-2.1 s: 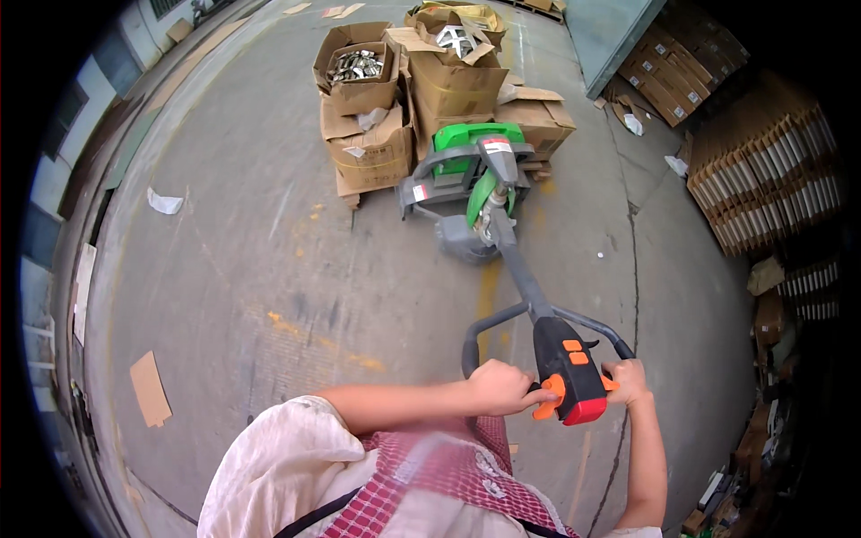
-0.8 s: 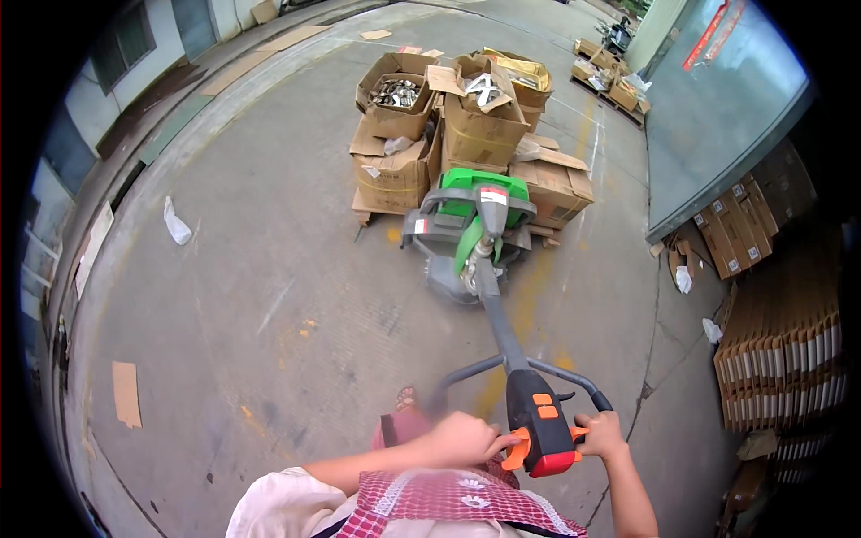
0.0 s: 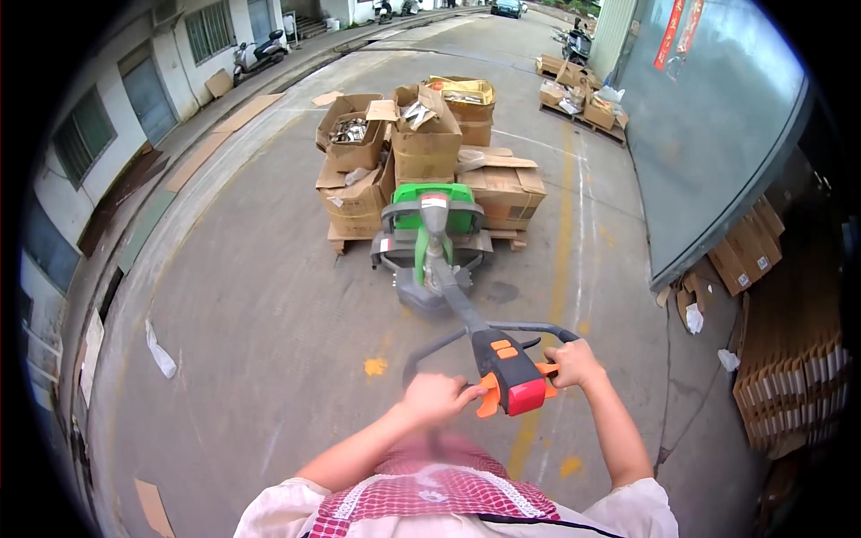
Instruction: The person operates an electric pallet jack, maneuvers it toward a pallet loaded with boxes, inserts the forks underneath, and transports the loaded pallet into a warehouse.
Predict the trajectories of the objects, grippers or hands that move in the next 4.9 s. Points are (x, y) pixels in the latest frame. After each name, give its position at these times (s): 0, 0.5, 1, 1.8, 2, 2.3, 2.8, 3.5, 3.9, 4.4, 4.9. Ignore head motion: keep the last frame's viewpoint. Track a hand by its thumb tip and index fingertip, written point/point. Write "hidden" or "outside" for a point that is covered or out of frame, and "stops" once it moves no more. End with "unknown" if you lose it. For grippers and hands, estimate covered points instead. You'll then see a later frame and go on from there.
green electric pallet jack: (432, 239) (473, 220) (450, 204) (448, 142) (454, 128) (445, 120) (435, 113) (444, 118) (442, 118) (452, 109) (447, 114)
wooden pallet stacked with tall cardboard boxes: (422, 161) (448, 158) (440, 152) (443, 121) (447, 111) stops
left hand: (480, 397)/(460, 401) (499, 348)/(485, 356) (478, 334)/(463, 347) (433, 222)/(411, 221) (438, 199)/(419, 194) (434, 186)/(414, 180) (438, 177)/(421, 176) (432, 164)/(416, 161) stops
right hand: (552, 377)/(553, 367) (565, 345)/(568, 335) (545, 337)/(548, 324) (485, 221)/(486, 220) (486, 192)/(486, 192) (483, 179)/(481, 178) (481, 163)/(485, 173) (475, 170)/(463, 156) (475, 169)/(456, 147) (480, 161)/(450, 143) (475, 167)/(453, 149)

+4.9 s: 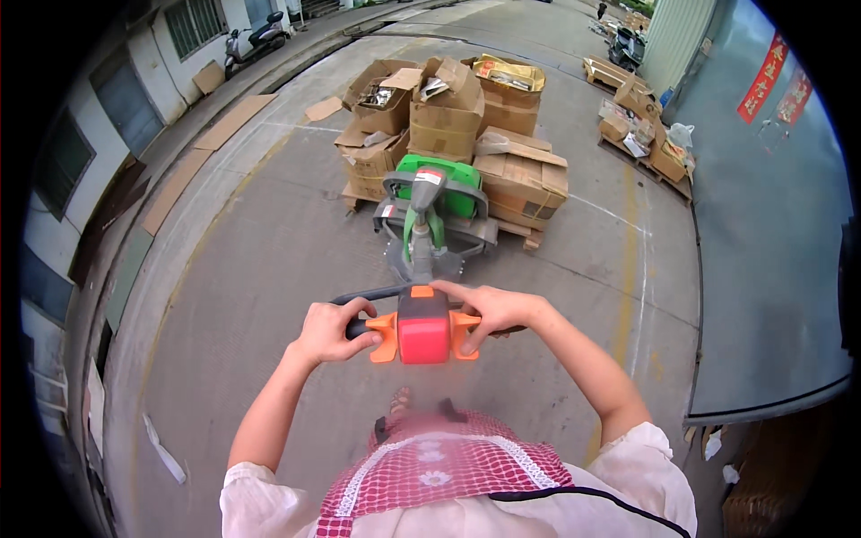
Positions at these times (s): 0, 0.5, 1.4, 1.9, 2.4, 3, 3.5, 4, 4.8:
green electric pallet jack: (430, 208) (417, 207) (421, 212) (423, 216) (425, 214) (445, 214) (440, 232) (431, 289) (488, 402)
wooden pallet stacked with tall cardboard boxes: (449, 140) (432, 145) (444, 147) stops
left hand: (381, 342)/(365, 314) (381, 338)/(364, 309) (385, 350)/(365, 333) (386, 342)/(366, 332) (382, 343)/(363, 332) (372, 351)/(356, 325) (374, 367)/(366, 359) (411, 432)/(398, 415) (455, 524)/(446, 517)
right hand: (469, 349)/(439, 280) (476, 341)/(446, 284) (488, 347)/(480, 329) (487, 345)/(476, 325) (484, 342)/(473, 324) (468, 320)/(470, 302) (468, 355)/(470, 351) (486, 408)/(494, 400) (532, 488)/(536, 481)

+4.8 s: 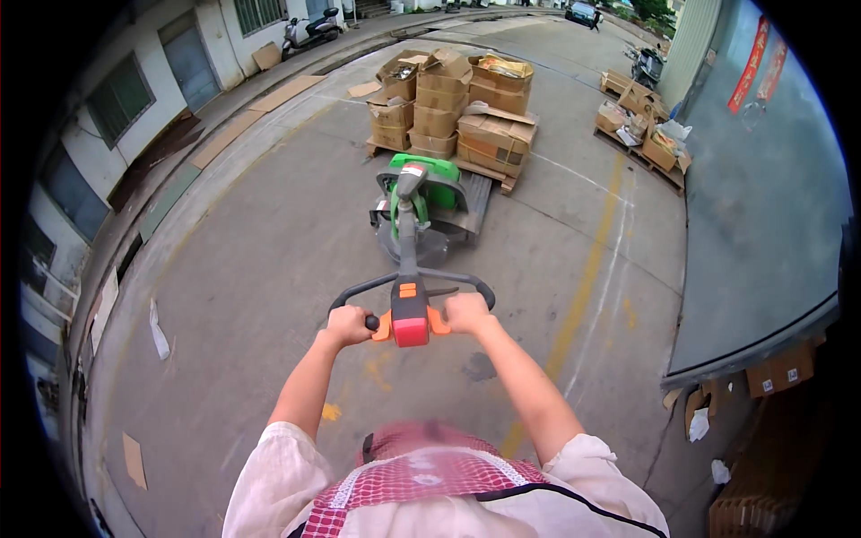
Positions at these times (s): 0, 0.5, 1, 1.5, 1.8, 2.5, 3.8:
green electric pallet jack: (414, 202) (421, 249) (423, 306) (465, 400) (499, 466) outside outside
left hand: (373, 330)/(369, 325) (423, 410)/(404, 396) (455, 484)/(439, 466) outside/(452, 528) outside outside unknown
right hand: (449, 319)/(455, 317) (497, 381)/(499, 377) (522, 441)/(526, 434) (551, 492)/(549, 488) (591, 511)/(589, 506) outside outside

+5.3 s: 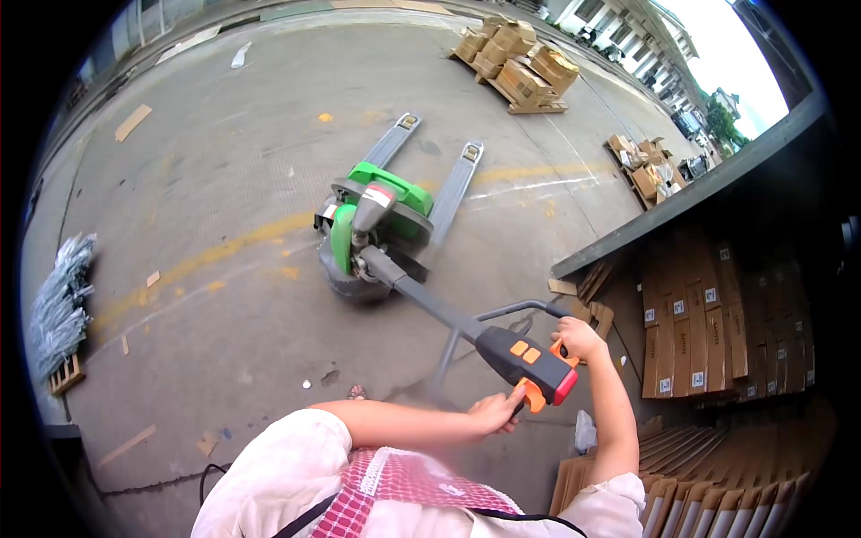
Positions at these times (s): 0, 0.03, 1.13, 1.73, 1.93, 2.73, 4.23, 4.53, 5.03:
green electric pallet jack: (374, 222) (371, 219) (282, 132) (256, 75) (252, 61) (282, 46) (386, 47) (398, 58) (414, 56)
left hand: (521, 384)/(513, 416) (522, 375)/(514, 408) (281, 186)/(267, 211) (220, 95)/(204, 116) (214, 81)/(201, 96) (244, 66)/(244, 70) (324, 44)/(326, 51) (319, 53)/(311, 60) (335, 57)/(334, 60)
right hand: (560, 347)/(557, 342) (561, 340)/(558, 335) (346, 196)/(352, 189) (247, 125)/(248, 123) (219, 117)/(225, 113) (237, 92)/(246, 94) (303, 77)/(314, 78) (299, 86)/(306, 90) (327, 85)/(334, 85)

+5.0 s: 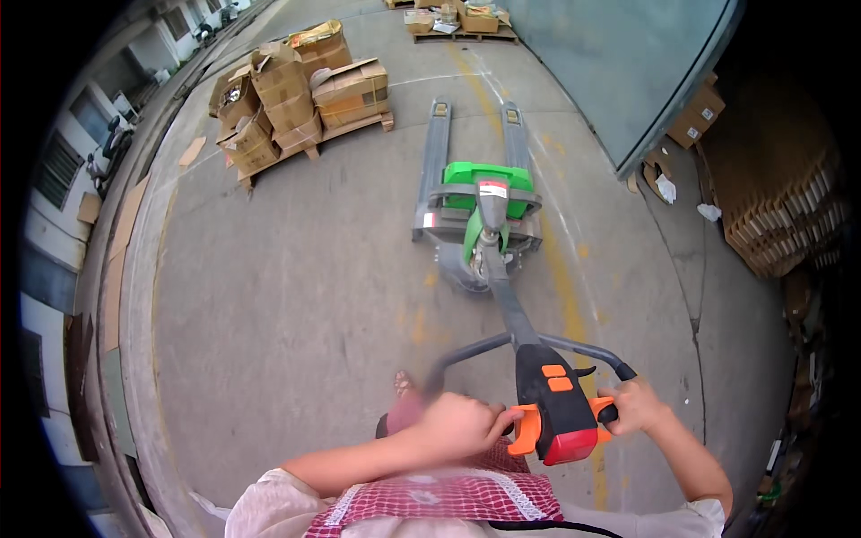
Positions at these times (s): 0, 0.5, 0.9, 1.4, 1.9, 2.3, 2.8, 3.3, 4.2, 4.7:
green electric pallet jack: (486, 218) (467, 146) (485, 105) (491, 82) (480, 72) (493, 70) (509, 66) (514, 48) (488, 21) (495, 12)
left hand: (504, 425)/(494, 426) (516, 286)/(477, 294) (439, 199)/(421, 201) (394, 126)/(374, 138) (439, 124)/(423, 139) (501, 134)/(478, 140) (577, 129)/(568, 145) (542, 96)/(534, 106) (508, 46)/(494, 54) (500, 28)/(489, 38)
right hand: (611, 419)/(609, 405) (596, 312)/(595, 301) (530, 243)/(535, 234) (452, 190)/(465, 178) (503, 179)/(510, 171) (562, 173)/(564, 167) (624, 153)/(620, 146) (594, 123)/(590, 115) (545, 67)/(542, 67) (532, 49)/(529, 47)

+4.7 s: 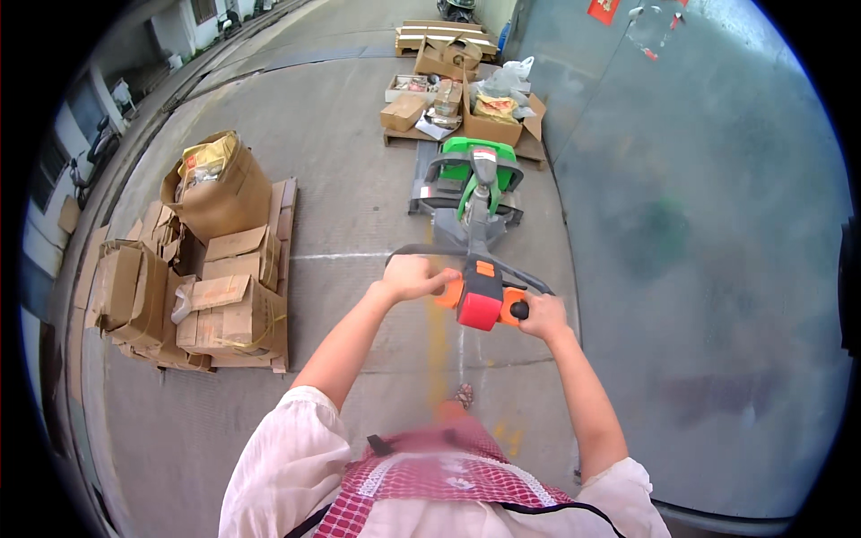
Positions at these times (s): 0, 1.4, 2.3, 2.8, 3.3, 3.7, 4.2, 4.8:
green electric pallet jack: (478, 183) (502, 99) (514, 87) (514, 84) (519, 81) (518, 83) stops
wooden pallet with small boxes and plastic bags: (464, 116) (464, 116) (510, 63) (512, 61) (514, 57) (514, 61) stops
left hand: (457, 277)/(429, 288) (486, 189)/(465, 173) (486, 172)/(466, 152) (462, 156)/(443, 139) (481, 154)/(460, 140) (477, 149)/(457, 137) (473, 148)/(454, 136) (465, 140)/(449, 129)
right hand: (525, 318)/(525, 302) (532, 193)/(514, 159) (535, 176)/(515, 141) (518, 165)/(494, 135) (536, 161)/(511, 129) (531, 157)/(507, 127) (527, 156)/(504, 126) (525, 153)/(501, 120)

